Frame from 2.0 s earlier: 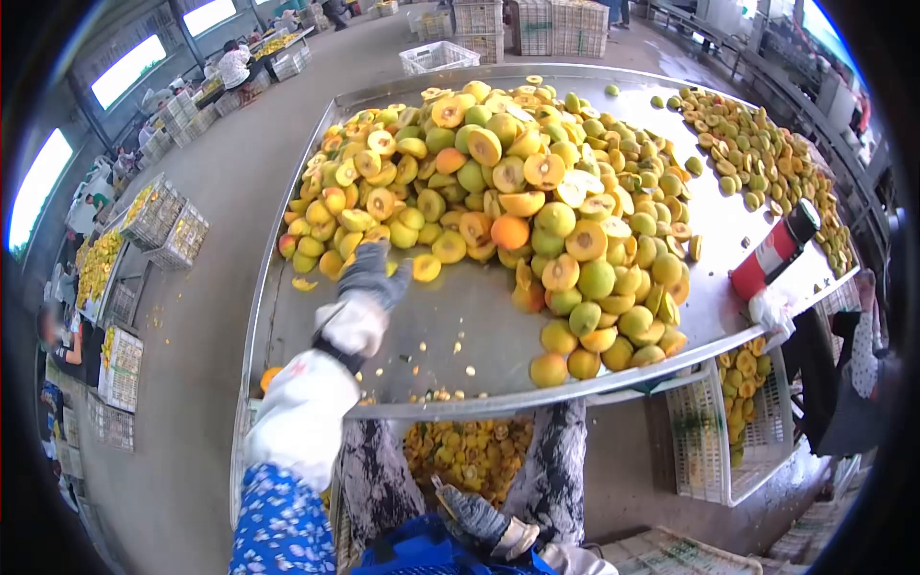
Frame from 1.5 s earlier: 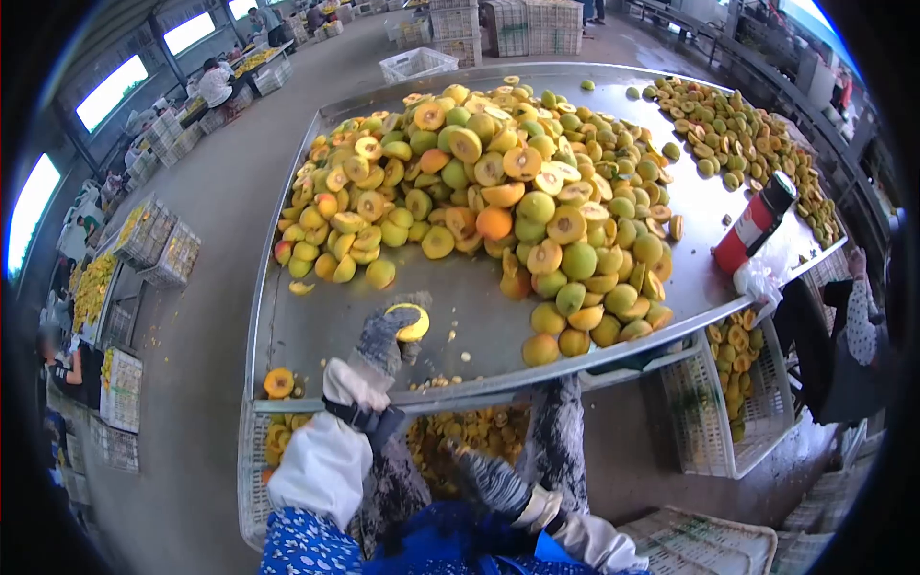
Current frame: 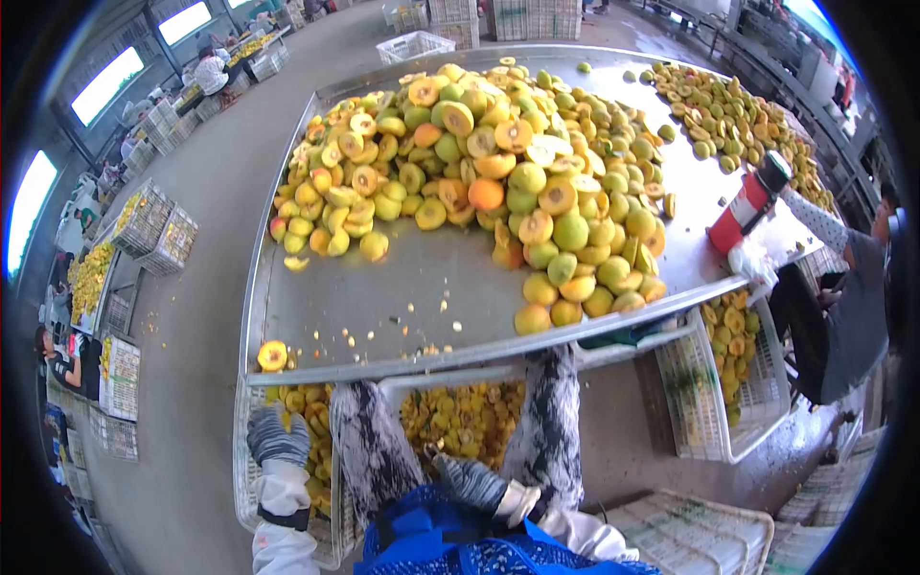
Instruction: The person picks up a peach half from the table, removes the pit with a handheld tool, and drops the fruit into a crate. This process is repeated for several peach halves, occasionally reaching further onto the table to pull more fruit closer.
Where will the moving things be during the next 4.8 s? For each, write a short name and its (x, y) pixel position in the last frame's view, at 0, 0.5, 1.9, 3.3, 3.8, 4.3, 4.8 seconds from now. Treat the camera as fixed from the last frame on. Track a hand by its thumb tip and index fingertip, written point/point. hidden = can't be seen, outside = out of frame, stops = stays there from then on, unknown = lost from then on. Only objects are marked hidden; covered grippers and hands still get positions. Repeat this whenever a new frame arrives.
small metal pitting tool: (433, 451) (451, 417) (433, 422) (448, 422) (417, 414) (427, 425) (438, 421)
yellow peach half: (430, 214) (439, 210) (428, 416) hidden hidden hidden hidden
orange-yellow peach half: (451, 194) (451, 194) (451, 194) (407, 261) (400, 394) (424, 421) (445, 422)
left hand: (299, 414)/(279, 400) (447, 222)/(432, 194) (423, 440)/(411, 407) (412, 264)/(412, 233) (376, 375)/(396, 371) (433, 432)/(426, 403) (449, 438)/(447, 416)
right hand: (438, 472)/(430, 465) (458, 427)/(448, 424) (433, 440)/(436, 429) (454, 447)/(451, 433) (432, 437)/(425, 435) (431, 446)/(430, 443) (438, 454)/(433, 433)

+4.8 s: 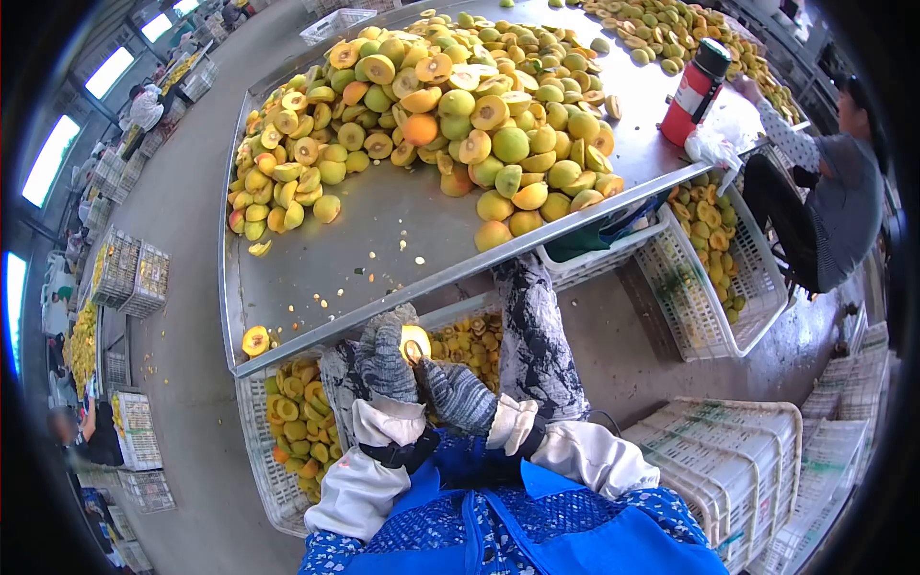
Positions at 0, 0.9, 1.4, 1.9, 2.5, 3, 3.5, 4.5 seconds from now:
small metal pitting tool: (415, 354) (421, 354) (422, 358) (428, 372) (444, 390) (418, 396) (423, 397) (393, 353)
orange-yellow peach half: (413, 344) (429, 348) (437, 357) (457, 364) (447, 366) (370, 345) (250, 423) hidden
yellow peach half: (328, 208) (328, 208) (328, 208) (328, 208) (328, 208) (328, 208) (328, 208) (336, 309)
left hand: (419, 359)/(414, 337) (417, 367)/(417, 345) (409, 344)/(411, 326) (441, 381)/(422, 347) (411, 343)/(413, 329) (339, 338)/(367, 327) (272, 415)/(249, 399) (301, 290)/(330, 283)
right hand: (424, 389)/(414, 367) (429, 381)/(419, 360) (431, 395)/(420, 356) (426, 399)/(420, 374) (453, 380)/(430, 394) (444, 416)/(430, 423) (435, 433)/(421, 405) (396, 359)/(402, 359)

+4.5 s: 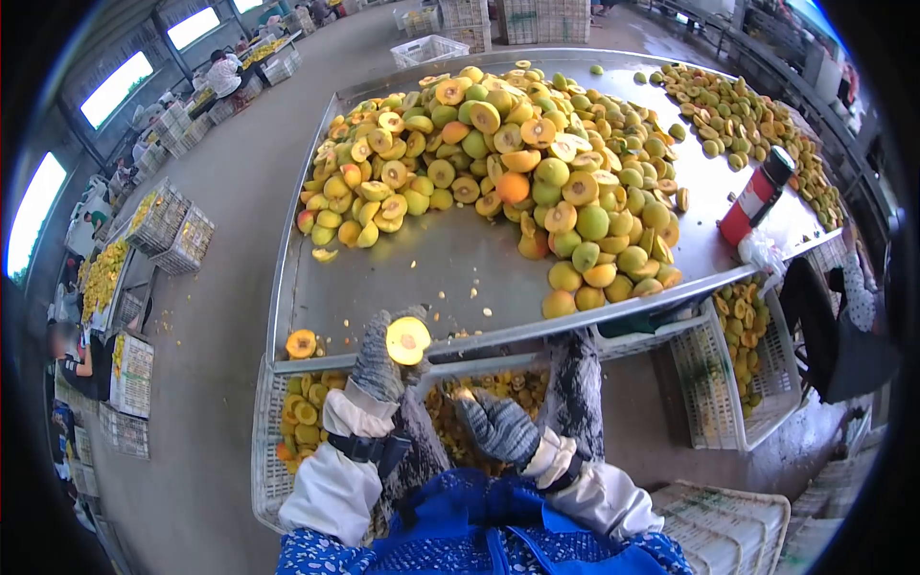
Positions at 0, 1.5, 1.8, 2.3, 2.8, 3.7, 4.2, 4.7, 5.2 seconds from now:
small metal pitting tool: (457, 395) (476, 409) (471, 405) (479, 429) (478, 419) (486, 415) (488, 427) (484, 438) (488, 449)
yellow peach half: (408, 341) (466, 402) (463, 397) (456, 408) (477, 423) (485, 409) (487, 412) (498, 428) (504, 433)
left hand: (382, 316)/(411, 316) (374, 399)/(363, 402) (391, 396)/(379, 394) (480, 421)/(469, 398) (490, 420)/(474, 398) (466, 386)/(477, 392) (471, 391)/(480, 399) (496, 402)/(501, 416) (486, 392)/(517, 422)
right hand: (462, 402)/(461, 401) (482, 425)/(471, 419) (477, 424)/(482, 416) (483, 441)/(479, 439) (483, 440)/(480, 431) (491, 429)/(481, 426) (486, 442)/(477, 431) (486, 458)/(473, 445) (493, 443)/(472, 445)

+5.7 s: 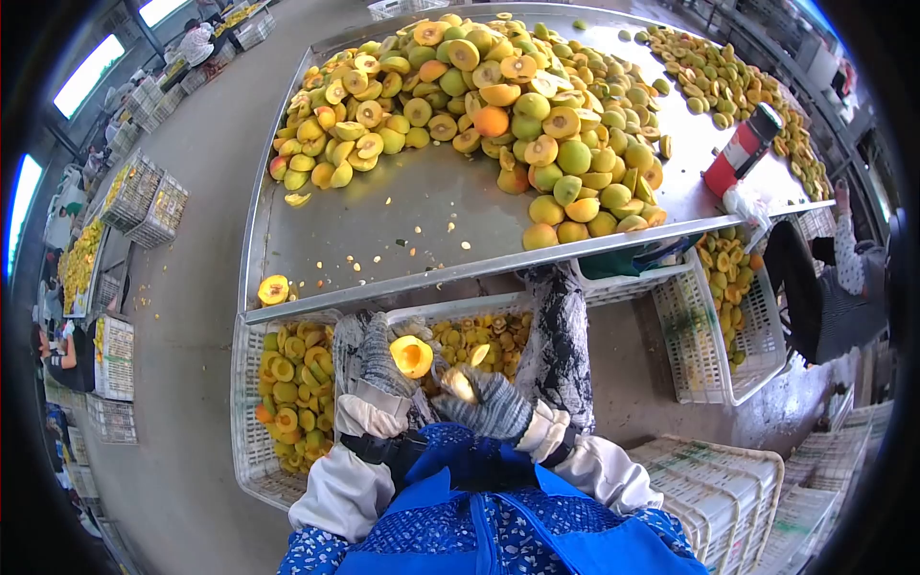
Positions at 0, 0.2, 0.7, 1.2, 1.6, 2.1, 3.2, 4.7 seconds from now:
small metal pitting tool: (450, 384) (438, 357) (427, 365) (424, 369) (453, 309) (419, 317) (440, 360) (441, 394)
yellow peach half: (341, 174) (341, 174) (341, 174) (341, 174) (359, 183) (408, 339) (439, 350) (430, 358)
left hand: (413, 339)/(407, 326) (425, 369)/(406, 344) unknown
right hand: (442, 403)/(440, 383) (430, 371)/(444, 354) (410, 384)/(414, 375) (421, 393)/(426, 384) (440, 326)/(441, 313) (419, 331)/(410, 327) (444, 389)/(435, 367) (453, 382)/(433, 412)

